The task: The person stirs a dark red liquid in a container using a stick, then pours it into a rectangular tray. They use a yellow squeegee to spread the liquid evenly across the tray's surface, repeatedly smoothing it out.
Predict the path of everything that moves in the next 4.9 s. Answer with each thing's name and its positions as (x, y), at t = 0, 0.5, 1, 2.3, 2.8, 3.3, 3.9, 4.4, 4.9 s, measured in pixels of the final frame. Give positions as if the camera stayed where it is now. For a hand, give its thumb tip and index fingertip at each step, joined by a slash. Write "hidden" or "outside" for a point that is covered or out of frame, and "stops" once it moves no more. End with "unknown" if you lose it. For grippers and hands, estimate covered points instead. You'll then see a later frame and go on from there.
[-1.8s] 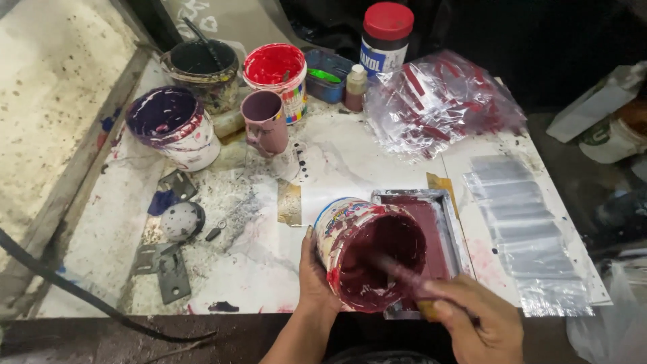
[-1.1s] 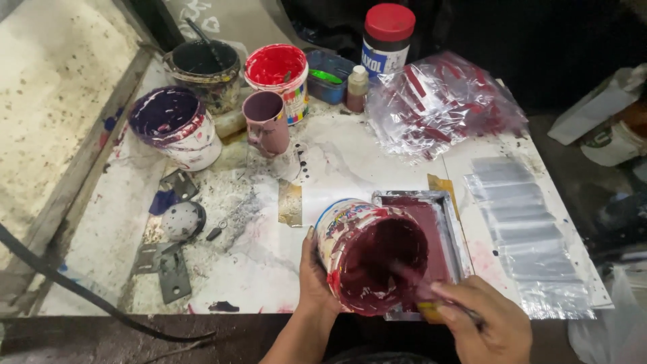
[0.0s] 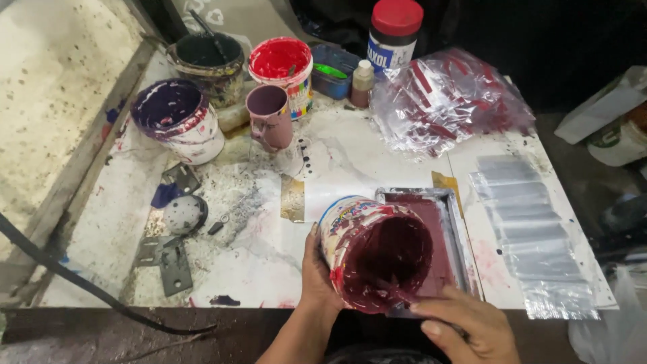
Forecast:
ink-coated stirring stick: (412, 301) (425, 300) (414, 293) (430, 289) (430, 273) (419, 275) (423, 294) (433, 286) (434, 302)
right hand: (425, 322)/(416, 307) (434, 302)/(428, 290) (444, 323)/(436, 299) (460, 320)/(445, 300) (455, 314)/(446, 290) (423, 305)/(419, 284) (425, 315)/(423, 299) (445, 315)/(439, 292) (440, 312)/(432, 298)

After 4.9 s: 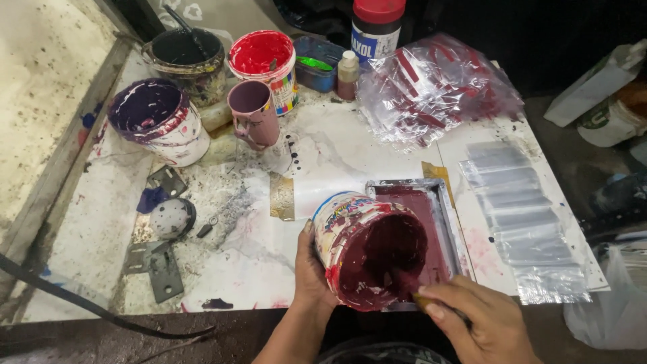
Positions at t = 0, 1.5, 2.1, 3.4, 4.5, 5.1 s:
tub of dark red ink: (369, 251) (368, 252) (371, 252) (364, 252) (364, 252) (359, 239)
ink-coated stirring stick: (425, 295) (405, 294) (411, 290) (411, 294) (403, 299) (429, 274)
left hand: (312, 221)/(341, 217) (309, 223)/(340, 217) (311, 222)/(343, 216) (305, 224)/(333, 219) (306, 225)/(332, 218) (302, 219)/(327, 211)
right hand: (431, 305)/(423, 291) (417, 316)/(407, 298) (421, 310)/(415, 295) (423, 318)/(412, 295) (413, 318)/(406, 300) (465, 294)/(449, 276)

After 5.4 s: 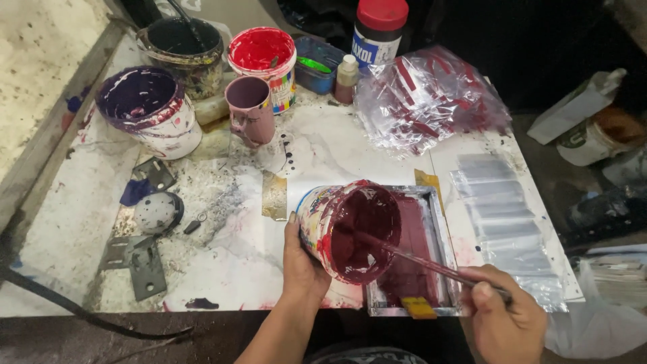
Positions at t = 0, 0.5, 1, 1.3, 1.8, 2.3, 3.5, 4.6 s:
tub of dark red ink: (350, 232) (351, 225) (354, 221) (346, 218) (339, 222) (334, 220) (315, 214) (346, 215)
ink-coated stirring stick: (427, 264) (445, 242) (448, 239) (477, 228) (456, 235) (455, 236) (457, 235) (421, 250)
left hand: (294, 214)/(318, 210) (298, 210)/(320, 206) (299, 208)/(322, 203) (293, 209)/(314, 202) (286, 213)/(306, 204) (280, 212)/(304, 202) (261, 211)/(280, 195) (291, 206)/(313, 197)
right hand: (477, 285)/(465, 273) (511, 257)/(494, 255) (511, 252)/(493, 251) (536, 250)/(524, 248) (495, 248)/(483, 243) (490, 250)/(480, 243) (493, 251)/(482, 242) (466, 279)/(457, 261)

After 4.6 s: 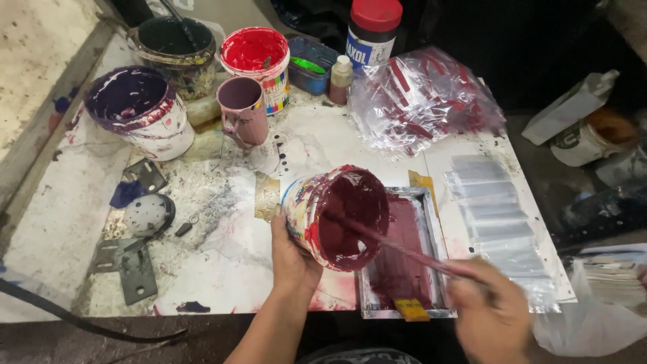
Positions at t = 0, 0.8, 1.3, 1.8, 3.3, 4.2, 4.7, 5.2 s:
tub of dark red ink: (337, 217) (346, 148) (342, 132) stops
ink-coated stirring stick: (410, 254) (382, 180) (362, 144) (360, 133) stops
small yellow squeegee: (409, 306) (409, 306) (409, 306) (409, 306) (406, 210) (395, 211) stops
left hand: (281, 209)/(304, 200) (295, 146)/(319, 148) (302, 138)/(307, 147) (331, 237)/(317, 221) (396, 319)/(370, 256) stops
right hand: (457, 282)/(447, 265) (381, 195)/(377, 175) (371, 164)/(368, 152) (413, 309)/(408, 272) (413, 206)/(408, 211) (395, 206)/(393, 203) (396, 209)/(391, 205) (402, 211)/(398, 203)

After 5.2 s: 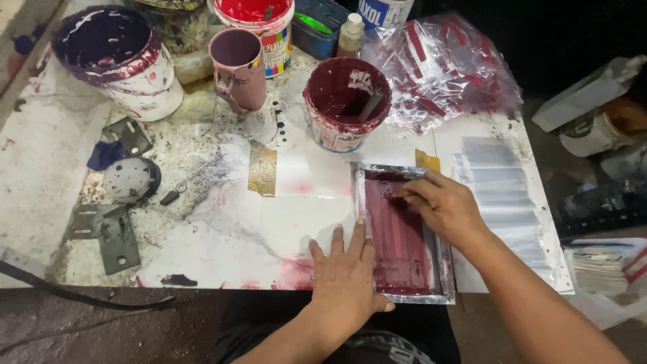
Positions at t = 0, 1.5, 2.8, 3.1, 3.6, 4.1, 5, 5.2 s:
small yellow squeegee: (403, 196) (406, 183) (399, 207) (401, 272) (398, 193) (400, 266) (400, 270) (401, 271)
right hand: (408, 195)/(404, 186) (412, 183)/(407, 177) (402, 214)/(395, 211) (407, 277)/(409, 276) (401, 191)/(398, 189) (407, 268)/(405, 263) (413, 274)/(406, 271) (406, 276)/(400, 267)

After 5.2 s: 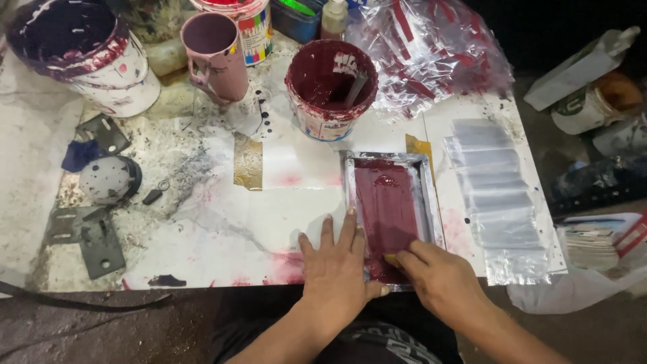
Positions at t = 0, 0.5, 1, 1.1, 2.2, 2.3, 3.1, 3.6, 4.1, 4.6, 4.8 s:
small yellow squeegee: (393, 260) (389, 179) (393, 254) (400, 250) (397, 263) (397, 264) (392, 238) (399, 201) (392, 221) (398, 262) (399, 204)
right hand: (399, 265)/(392, 255) (393, 176)/(395, 177) (401, 257)/(397, 255) (402, 246)/(401, 242) (409, 269)/(397, 261) (406, 268)/(395, 259) (401, 246)/(390, 232) (406, 200)/(402, 197) (404, 234)/(390, 219) (404, 266)/(396, 257) (402, 204)/(400, 198)

